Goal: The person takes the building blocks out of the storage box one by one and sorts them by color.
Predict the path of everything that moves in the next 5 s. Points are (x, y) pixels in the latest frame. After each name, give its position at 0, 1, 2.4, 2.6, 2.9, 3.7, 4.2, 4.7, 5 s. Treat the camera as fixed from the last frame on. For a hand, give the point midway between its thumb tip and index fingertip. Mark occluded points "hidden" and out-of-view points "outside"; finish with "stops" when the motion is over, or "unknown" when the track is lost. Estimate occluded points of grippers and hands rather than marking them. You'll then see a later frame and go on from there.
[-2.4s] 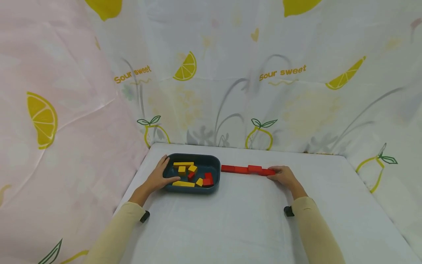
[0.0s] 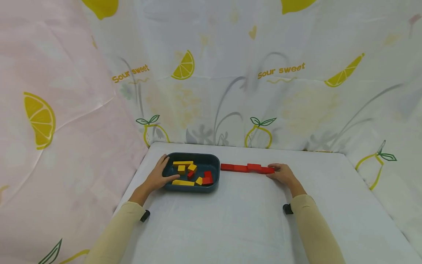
right hand: (265, 172) (265, 171) (265, 171) (265, 171) (265, 171) (236, 159) (202, 165) (197, 167) (197, 174)

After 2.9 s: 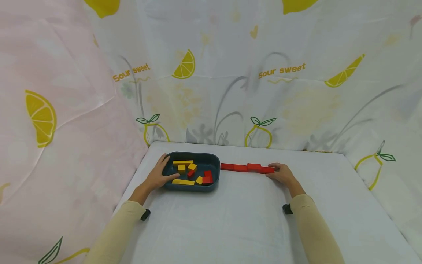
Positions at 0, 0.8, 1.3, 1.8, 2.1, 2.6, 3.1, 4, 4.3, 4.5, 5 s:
red rectangular block: (207, 180) (207, 180) (207, 180) (207, 180) (207, 180) (206, 182) (198, 169) (200, 167) (199, 168) (199, 167) (209, 163)
right hand: (265, 171) (237, 159) (203, 165) (197, 166) (198, 173) (197, 178) (193, 173) (191, 168) (189, 170) (189, 169) (200, 165)

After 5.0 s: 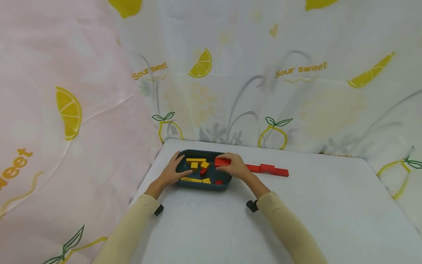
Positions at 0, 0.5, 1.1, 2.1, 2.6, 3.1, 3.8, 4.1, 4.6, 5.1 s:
red rectangular block: (222, 162) (246, 163) (270, 162) (295, 167) (296, 170) (298, 173) stops
right hand: (213, 164) (236, 164) (259, 163) (287, 167) (288, 171) (290, 175) stops

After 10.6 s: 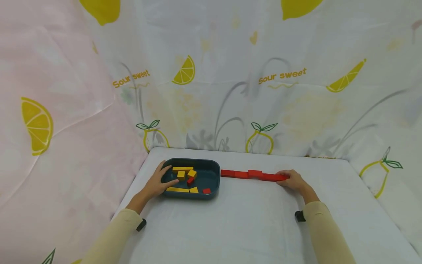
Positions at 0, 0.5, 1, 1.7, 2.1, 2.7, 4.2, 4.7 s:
right hand: (274, 179) (274, 179) (274, 179) (274, 178) (267, 160) (201, 172) (181, 179) (182, 182)

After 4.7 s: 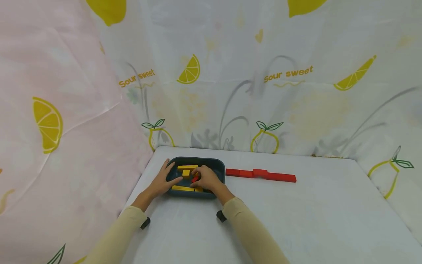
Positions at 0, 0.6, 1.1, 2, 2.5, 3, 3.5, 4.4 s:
small red block: (195, 179) (196, 180) (196, 179) (197, 179) (197, 179) (196, 173) (200, 171) (201, 172)
right hand: (187, 181) (187, 185) (188, 183) (191, 181) (191, 182) (189, 175) (191, 172) (192, 174)

